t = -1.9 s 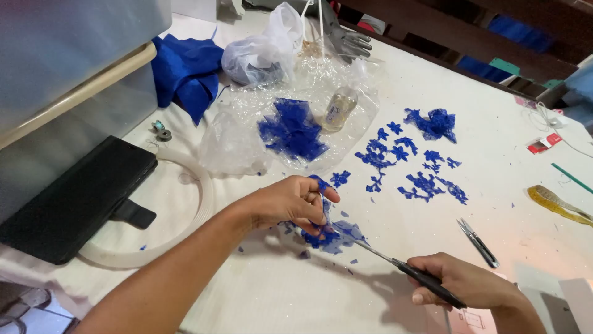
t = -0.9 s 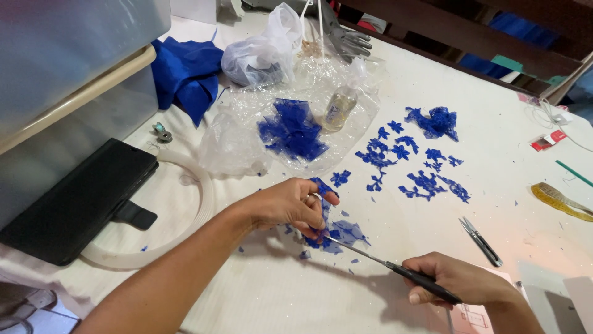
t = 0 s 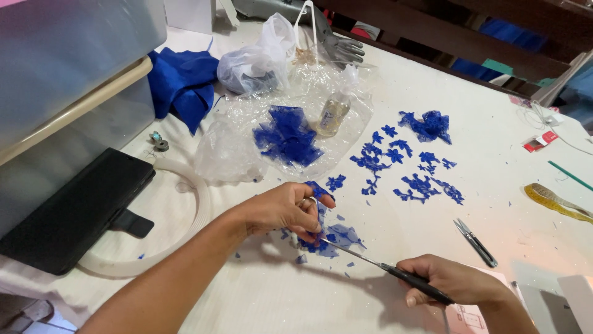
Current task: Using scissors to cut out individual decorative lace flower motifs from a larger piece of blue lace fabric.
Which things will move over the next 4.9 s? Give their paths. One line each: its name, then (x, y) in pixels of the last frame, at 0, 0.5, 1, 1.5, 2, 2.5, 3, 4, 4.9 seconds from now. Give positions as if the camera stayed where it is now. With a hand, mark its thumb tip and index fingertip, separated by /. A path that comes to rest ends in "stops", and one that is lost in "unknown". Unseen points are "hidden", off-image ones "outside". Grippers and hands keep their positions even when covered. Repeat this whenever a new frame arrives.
large black-handled scissors: (388, 268) (388, 265) (387, 262) (387, 255) (386, 253) (384, 250) (397, 263) (389, 269) (391, 251)
left hand: (321, 228)/(333, 208) (327, 223)/(333, 202) (326, 217)/(331, 195) (328, 209)/(329, 184) (327, 205)/(326, 181) (328, 202)/(319, 181) (322, 225)/(331, 204) (318, 241)/(331, 220) (327, 202)/(326, 177)
right hand: (403, 301)/(417, 291) (402, 297)/(417, 287) (401, 294)/(417, 285) (395, 287)/(411, 284) (392, 283)/(409, 280) (388, 281)/(409, 277) (409, 300)/(424, 286) (403, 301)/(421, 289) (398, 279)/(401, 278)

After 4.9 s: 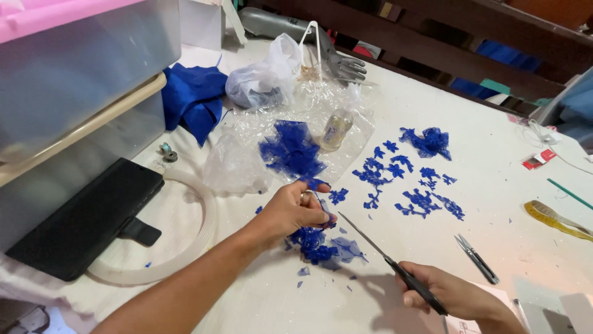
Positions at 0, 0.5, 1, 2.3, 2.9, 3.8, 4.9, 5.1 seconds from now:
large black-handled scissors: (392, 264) (377, 263) (377, 262) (379, 263) (377, 260) stops
left hand: (330, 214)/(328, 190) (335, 219)/(314, 182) (335, 220)/(314, 182) (334, 228)/(315, 191) (335, 224)/(311, 190) (335, 215)/(309, 188) (330, 205)/(325, 190) (328, 203)/(322, 191)
right hand: (399, 293)/(402, 292) (379, 294)/(382, 292) (378, 293)/(386, 292) (381, 294)/(395, 291) (378, 292)/(395, 289) (378, 287)/(389, 287) stops

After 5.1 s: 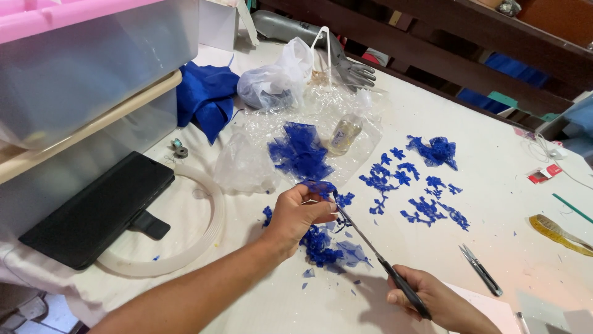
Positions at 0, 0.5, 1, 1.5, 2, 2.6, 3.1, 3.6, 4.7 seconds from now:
left hand: (336, 206)/(330, 194) (333, 205)/(325, 197) (330, 203)/(322, 196) (329, 200)/(322, 193) (336, 197)/(350, 202) (337, 199)/(358, 212) (340, 212)/(352, 197) (342, 221)/(352, 199) (344, 217)/(343, 189)
right hand: (382, 292)/(392, 294) (376, 290)/(394, 291) (373, 290)/(382, 287) (372, 290)/(388, 284) (381, 293)/(395, 287) (383, 297)/(397, 290) (385, 295)/(401, 288) (384, 296)/(402, 291) (376, 289)/(397, 281)

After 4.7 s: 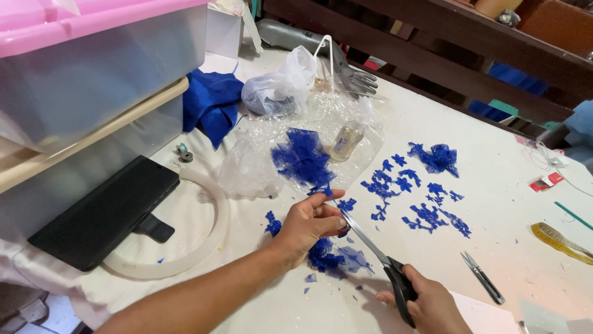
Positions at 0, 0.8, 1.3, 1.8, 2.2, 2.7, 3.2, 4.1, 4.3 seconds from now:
large black-handled scissors: (385, 261) (384, 260) (383, 260) (382, 260) (382, 260) (414, 275) (402, 280) (398, 280) (396, 278)
long blue floral lace piece: (330, 233) (329, 232) (329, 233) (329, 233) (328, 233) (329, 234) (333, 242) (332, 247) (332, 248)
left hand: (345, 222)/(344, 195) (345, 222)/(344, 194) (345, 222)/(343, 194) (345, 222)/(344, 194) (344, 222)/(343, 194) (331, 232)/(335, 221) (336, 242)/(347, 223) (336, 253)/(345, 239) (335, 254)/(344, 244)
right hand: (377, 295)/(397, 287) (376, 294)/(391, 286) (375, 294)/(389, 289) (374, 294)/(387, 287) (375, 293)/(383, 286) (411, 309)/(414, 302) (403, 313)/(419, 311) (407, 309)/(421, 307) (409, 310)/(422, 307)

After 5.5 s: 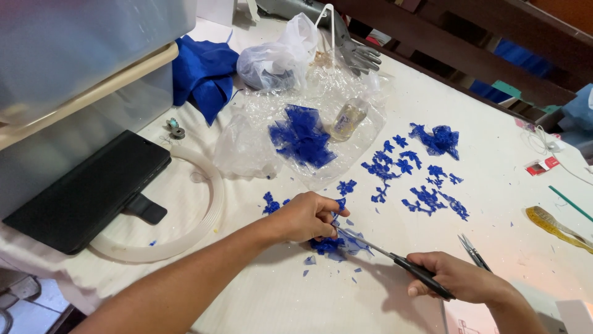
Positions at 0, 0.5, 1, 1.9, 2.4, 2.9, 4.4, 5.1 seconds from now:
left hand: (335, 236)/(345, 224) (342, 230)/(350, 212) (343, 224)/(350, 205) (345, 220)/(352, 201) (345, 220)/(350, 193) (336, 221)/(352, 197) (337, 223)/(352, 201) (339, 222)/(348, 214)

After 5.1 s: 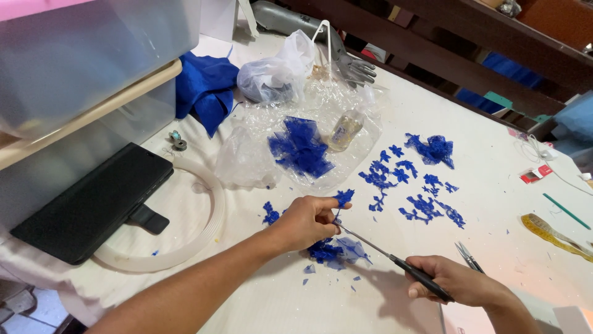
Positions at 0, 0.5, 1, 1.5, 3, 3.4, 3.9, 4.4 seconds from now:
large black-handled scissors: (397, 261) (399, 238) (399, 242) (424, 256) stops
long blue floral lace piece: (333, 231) (330, 226) (330, 224) (330, 224) (326, 189) (338, 176) (348, 189) (340, 191)
left hand: (337, 230)/(346, 222) (338, 222)/(346, 192) (338, 226)/(346, 186) (336, 231)/(345, 188) (348, 237)/(363, 180) (358, 232)/(352, 163) (329, 271)/(340, 236) (332, 207)/(336, 167)
right hand: (404, 291)/(417, 287) (401, 269)/(417, 268) (397, 251)/(396, 232) (338, 222)/(352, 214) (359, 188)/(367, 165) (387, 176)/(392, 163) (409, 157)/(420, 144) (424, 123)/(437, 106)

